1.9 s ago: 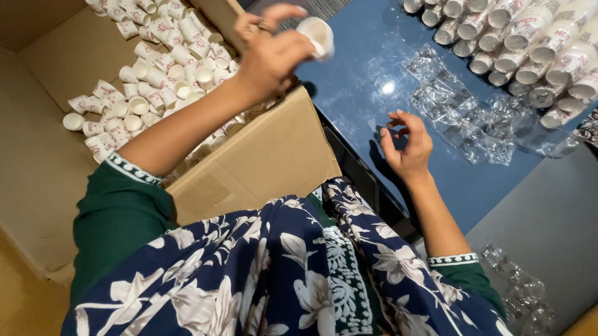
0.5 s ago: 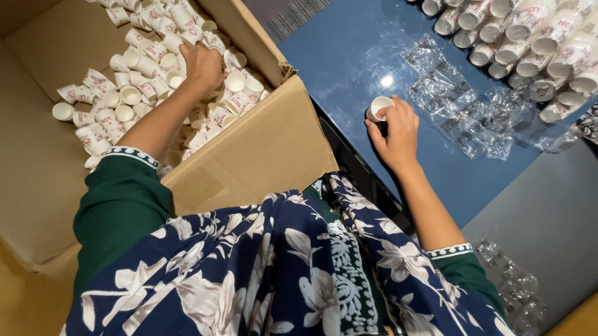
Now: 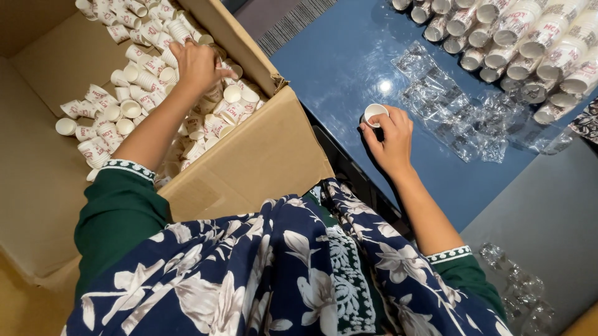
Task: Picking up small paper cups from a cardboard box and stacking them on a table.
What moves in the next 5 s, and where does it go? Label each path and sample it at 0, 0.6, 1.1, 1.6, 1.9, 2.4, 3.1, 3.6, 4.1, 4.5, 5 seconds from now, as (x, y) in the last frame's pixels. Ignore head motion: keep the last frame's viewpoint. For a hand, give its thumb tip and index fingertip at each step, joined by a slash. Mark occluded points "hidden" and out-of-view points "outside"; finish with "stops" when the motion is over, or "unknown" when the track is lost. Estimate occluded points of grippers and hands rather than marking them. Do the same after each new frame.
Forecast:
small white paper cup: hidden (389, 94) (378, 111) (372, 113) (373, 113) (371, 111) (373, 111) (373, 111) (372, 113) hidden hidden
left hand: (230, 77)/(212, 68) (380, 104)/(394, 90) (365, 123)/(363, 121) unknown
right hand: (361, 126)/(372, 122) (362, 126)/(407, 93) (361, 128)/(392, 93) (357, 127)/(376, 96) (359, 126)/(376, 95) (357, 125)/(374, 94) (359, 124)/(374, 93) (359, 124)/(374, 94) (358, 127)/(382, 92) (360, 127)/(391, 88) (358, 125)/(372, 95)

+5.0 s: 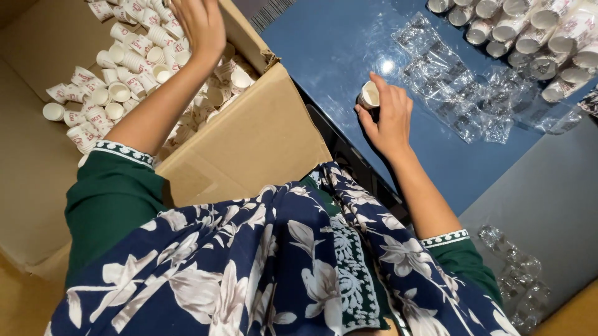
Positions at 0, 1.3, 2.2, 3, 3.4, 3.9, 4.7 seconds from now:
small white paper cup: hidden outside (386, 84) (368, 90) stops
right hand: (358, 108)/(373, 75) (358, 107)/(373, 73) (361, 106)/(413, 70) (354, 106)/(370, 72) stops

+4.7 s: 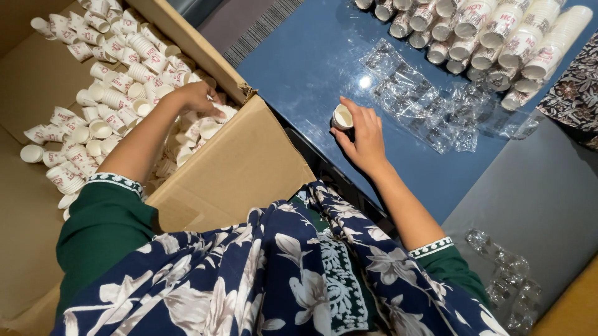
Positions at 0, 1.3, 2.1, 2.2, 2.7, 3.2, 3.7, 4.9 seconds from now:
small white paper cup: hidden hidden (354, 80) (359, 94) (348, 118) stops
left hand: (221, 118)/(215, 104) (204, 111)/(208, 104) (334, 101)/(340, 90) (339, 112)/(347, 103) (341, 113)/(340, 102) (162, 74)/(161, 50) (188, 83)/(187, 83) (251, 81)/(244, 79)
right hand: (332, 131)/(342, 99) (332, 133)/(341, 100) (335, 132)/(363, 95) (335, 132)/(370, 95) (338, 133)/(349, 101) (337, 134)/(349, 104) (336, 132)/(348, 102) (337, 131)/(357, 97)

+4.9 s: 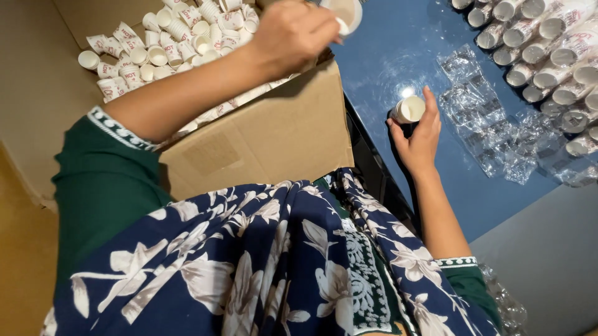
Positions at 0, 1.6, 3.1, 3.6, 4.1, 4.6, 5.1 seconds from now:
small white paper cup: (342, 14) (409, 107) (408, 108) (414, 113) hidden hidden hidden
small white paper cup: hidden hidden outside (421, 94) (412, 108) (421, 104) (424, 107)
right hand: (391, 120)/(427, 90) (389, 120)/(417, 90) (388, 120)/(418, 92) (390, 119)/(450, 94) (394, 118)/(434, 91) (395, 118)/(436, 94) (397, 119)/(436, 97)

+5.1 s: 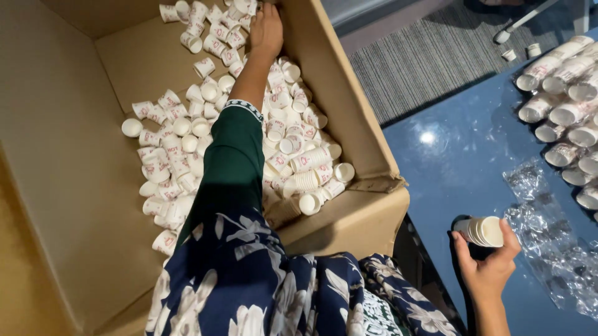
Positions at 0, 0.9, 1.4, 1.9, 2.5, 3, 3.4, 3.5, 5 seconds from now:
small white paper cup: (464, 231) (468, 229) (469, 241) hidden hidden (468, 229) (476, 216) (481, 219) hidden
small white paper cup: hidden hidden (379, 68) (524, 257) (495, 245) (496, 232) (507, 221) (514, 225) hidden
left hand: (274, 25)/(274, 8) (284, 42)/(285, 27) (384, 92)/(382, 77) (502, 269)/(514, 260) (479, 255)/(495, 240) (268, 29)/(260, 24) (250, 46)/(243, 32) (251, 49)/(247, 39) (471, 244)/(471, 233)
right hand: (457, 235)/(507, 225) (458, 237)/(507, 226) (456, 244)/(505, 232) (457, 243)/(534, 234) (459, 240)/(522, 225) (459, 235)/(511, 221) (466, 221)/(515, 207) (466, 216)/(513, 203) (446, 234)/(511, 217)

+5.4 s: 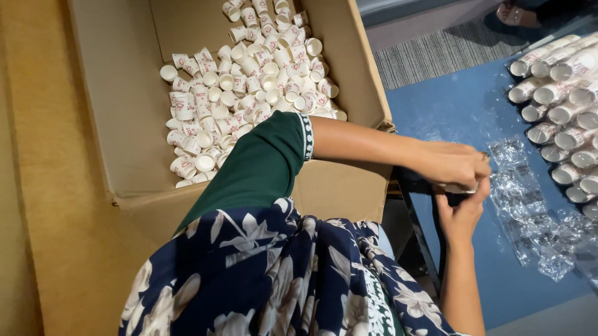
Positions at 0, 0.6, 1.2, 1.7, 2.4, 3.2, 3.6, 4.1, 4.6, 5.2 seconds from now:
small white paper cup: hidden (443, 174) (445, 164) (446, 165) (446, 164) (445, 163) (447, 161) (450, 162) (452, 155) (447, 152)
small white paper cup: (460, 188) (467, 173) (470, 168) (471, 169) hidden hidden hidden hidden hidden hidden
small white paper cup: hidden hidden hidden outside (482, 156) (470, 159) (471, 157) (474, 161) (474, 151) (469, 146)
small white paper cup: hidden hidden hidden hidden hidden hidden hidden hidden (325, 35) (478, 101)
right hand: (438, 187)/(489, 171) (435, 181)/(481, 165) (438, 172)/(482, 154) (441, 173)/(486, 157) (439, 172)/(492, 159) (437, 168)/(486, 153) (438, 167)/(484, 153) (440, 170)/(490, 154) (440, 162)/(489, 146) (435, 159)/(489, 140)

